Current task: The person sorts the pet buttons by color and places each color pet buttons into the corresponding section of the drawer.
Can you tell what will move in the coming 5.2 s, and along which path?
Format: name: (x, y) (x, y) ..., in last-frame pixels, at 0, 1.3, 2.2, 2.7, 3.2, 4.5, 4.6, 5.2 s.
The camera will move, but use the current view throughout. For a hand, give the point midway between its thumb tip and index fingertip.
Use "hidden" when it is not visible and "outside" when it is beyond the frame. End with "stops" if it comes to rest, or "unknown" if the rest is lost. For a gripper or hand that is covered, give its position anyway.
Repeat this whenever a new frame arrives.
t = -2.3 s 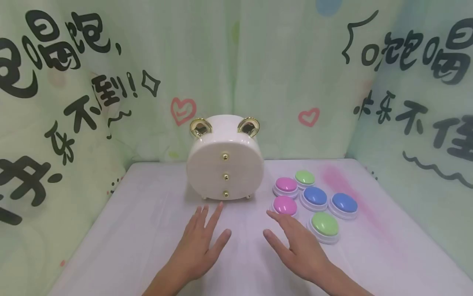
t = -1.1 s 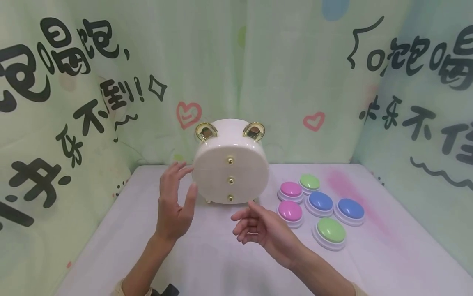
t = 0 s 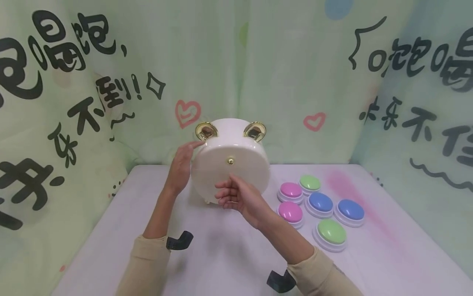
white top drawer with gold knob: (231, 158) (230, 158) (230, 168) (230, 174) stops
right hand: (230, 180) (234, 164) (234, 179) (234, 187) (233, 194) (306, 164) (308, 165) (300, 191)

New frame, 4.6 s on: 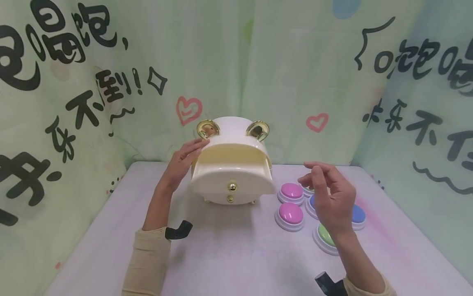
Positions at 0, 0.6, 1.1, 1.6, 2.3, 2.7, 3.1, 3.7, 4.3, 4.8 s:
green pet button: (325, 237) (325, 237) (325, 237) (325, 237) (328, 235) (327, 234) (327, 234) (322, 215) (319, 201) (308, 187)
right hand: (313, 167) (302, 193) (319, 209) (327, 224) (324, 231) (324, 230) (324, 229) (324, 211) (322, 195) (312, 182)

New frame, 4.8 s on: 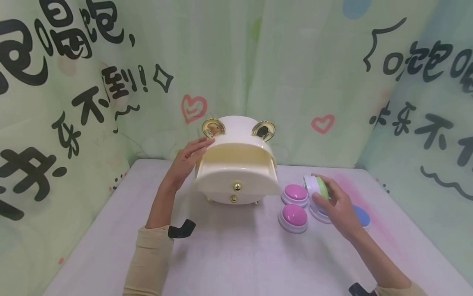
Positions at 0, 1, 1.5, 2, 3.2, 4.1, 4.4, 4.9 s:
green pet button: (316, 189) (283, 164) (263, 155) (244, 152) (221, 154) (218, 166) stops
right hand: (317, 183) (285, 160) (263, 152) (242, 149) (220, 153) (223, 155) (223, 156) (231, 149)

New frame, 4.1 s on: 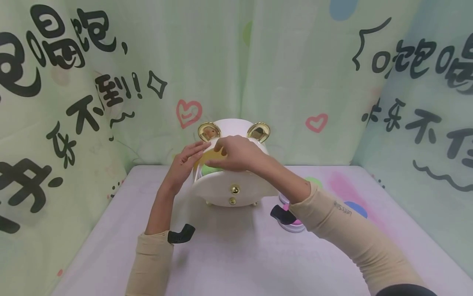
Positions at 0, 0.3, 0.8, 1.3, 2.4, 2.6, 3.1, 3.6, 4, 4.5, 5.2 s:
right hand: (219, 158) (219, 158) (226, 152) (241, 146) (299, 128) (307, 130) (322, 142) (327, 160) (322, 171) (318, 177) (316, 181)

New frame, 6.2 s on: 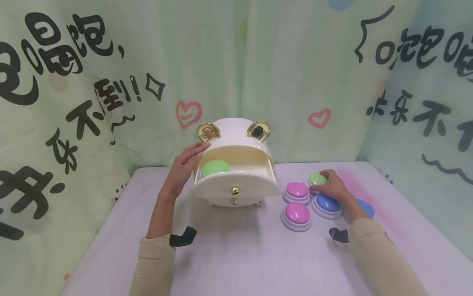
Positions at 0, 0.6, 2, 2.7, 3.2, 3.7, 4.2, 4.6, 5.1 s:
green pet button: (316, 181) (320, 177) (313, 165) (296, 158) (284, 157) (277, 160) (272, 161) (267, 162) (260, 160)
right hand: (321, 178) (325, 173) (320, 162) (303, 157) (291, 158) (286, 160) (280, 159) (275, 159) (268, 156)

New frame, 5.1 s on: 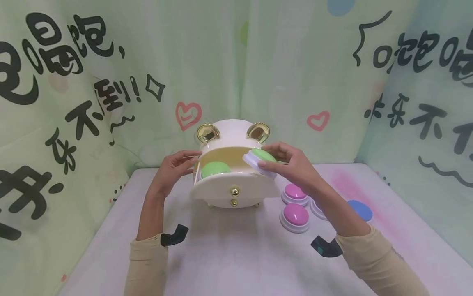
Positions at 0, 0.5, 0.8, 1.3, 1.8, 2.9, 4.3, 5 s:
white top drawer with gold knob: (234, 178) (234, 178) (234, 178) (234, 178) (234, 178) (234, 178) (234, 164) (234, 159)
green pet button: (260, 161) (253, 161) (252, 162) (253, 171) (253, 171) (253, 171) hidden hidden
right hand: (267, 157) (260, 158) (258, 160) (261, 161) (270, 161) (250, 196) (242, 173) (241, 166)

